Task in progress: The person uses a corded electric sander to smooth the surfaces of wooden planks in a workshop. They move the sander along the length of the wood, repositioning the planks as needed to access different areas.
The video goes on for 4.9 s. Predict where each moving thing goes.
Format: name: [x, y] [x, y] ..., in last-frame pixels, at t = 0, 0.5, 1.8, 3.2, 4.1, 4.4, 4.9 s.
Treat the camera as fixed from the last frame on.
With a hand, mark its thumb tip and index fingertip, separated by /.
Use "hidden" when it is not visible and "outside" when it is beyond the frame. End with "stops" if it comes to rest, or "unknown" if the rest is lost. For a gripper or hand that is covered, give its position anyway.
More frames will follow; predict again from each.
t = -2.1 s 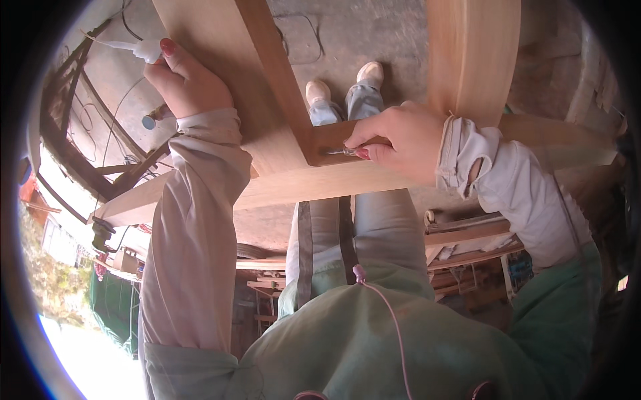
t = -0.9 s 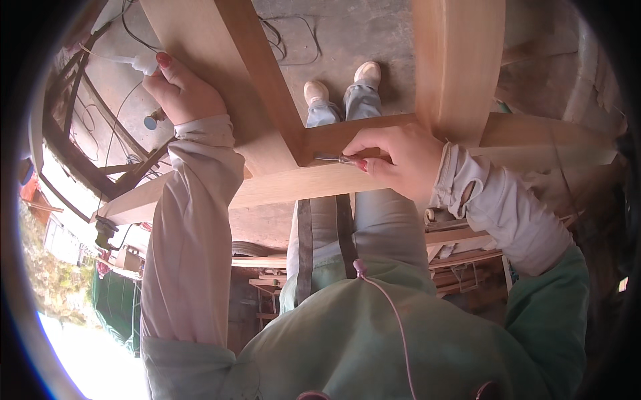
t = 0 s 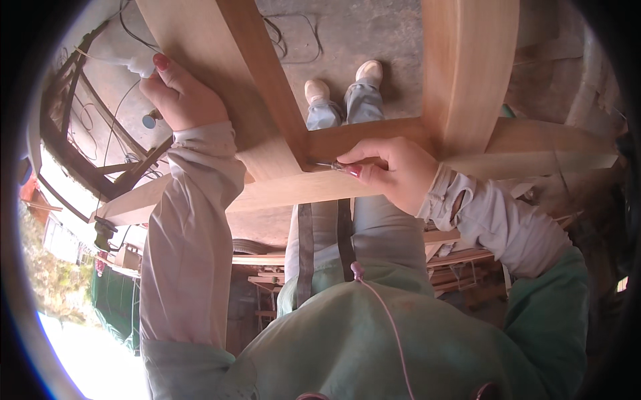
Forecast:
left hand: [160, 57]/[170, 65] [162, 56]/[171, 63] [161, 54]/[165, 62] [167, 46]/[173, 57] [161, 49]/[166, 59] [162, 48]/[163, 52] [163, 47]/[164, 53]
right hand: [359, 170]/[344, 161] [365, 170]/[351, 161] [365, 179]/[351, 171] [371, 180]/[354, 171] [369, 176]/[355, 165] [368, 172]/[356, 165] [362, 173]/[346, 164]

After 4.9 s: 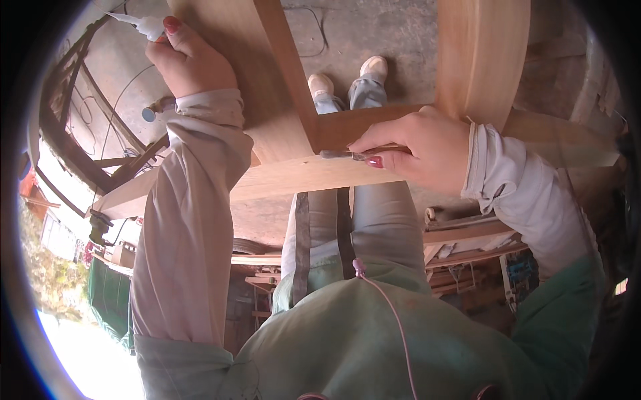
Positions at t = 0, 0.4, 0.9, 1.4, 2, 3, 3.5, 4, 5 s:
small white glue bottle with thin nozzle: [151, 27] [151, 27] [150, 29] [148, 34] [146, 44] [152, 50] [138, 38] [131, 33] [126, 36]
small metal scraper with brown handle: [359, 157] [353, 140] [353, 124] [361, 131] [332, 150] [493, 76] [501, 81] [504, 81] [319, 178]
left hand: [173, 17]/[171, 30] [172, 21]/[175, 35] [170, 23]/[175, 36] [168, 26]/[175, 39] [165, 33]/[174, 43] [158, 38]/[163, 43] [151, 15]/[147, 30] [143, 17]/[142, 27] [144, 26]/[143, 34]
right hand: [378, 157]/[360, 148] [377, 151]/[356, 133] [366, 123]/[360, 119] [375, 136]/[370, 131] [361, 171]/[355, 162] [482, 96]/[497, 88] [493, 99]/[507, 94] [496, 98]/[507, 94] [322, 222]/[330, 188]

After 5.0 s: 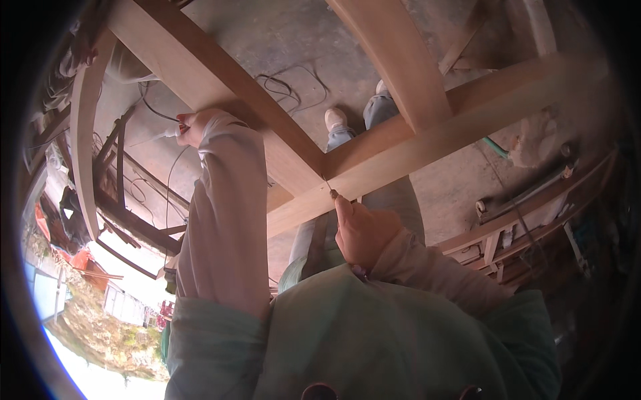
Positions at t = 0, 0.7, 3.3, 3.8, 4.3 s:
small metal scraper with brown handle: [334, 194] [328, 177] [329, 158] [342, 165] [344, 157]
right hand: [344, 224]/[343, 199] [338, 211]/[340, 194] [332, 182]/[339, 172] [352, 164]/[354, 162] [354, 155]/[352, 149]

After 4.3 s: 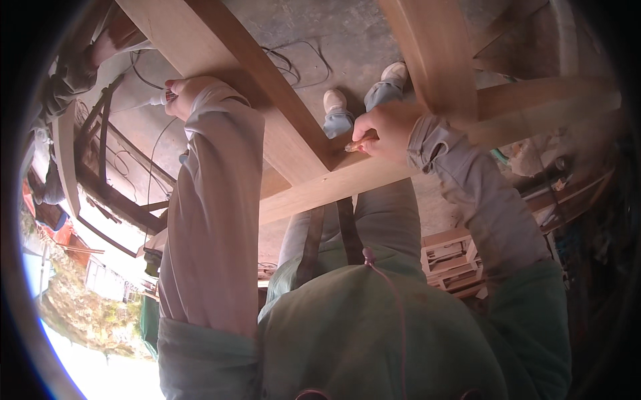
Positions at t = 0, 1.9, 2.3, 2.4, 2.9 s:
small white glue bottle with thin nozzle: [158, 99] hidden hidden hidden [167, 74]
small metal scraper with brown handle: [352, 147] [357, 179] [443, 150] [441, 149] [431, 126]
right hand: [364, 146]/[360, 139] [377, 188]/[368, 174] [466, 191]/[453, 158] [469, 186]/[455, 157] [451, 148]/[451, 141]

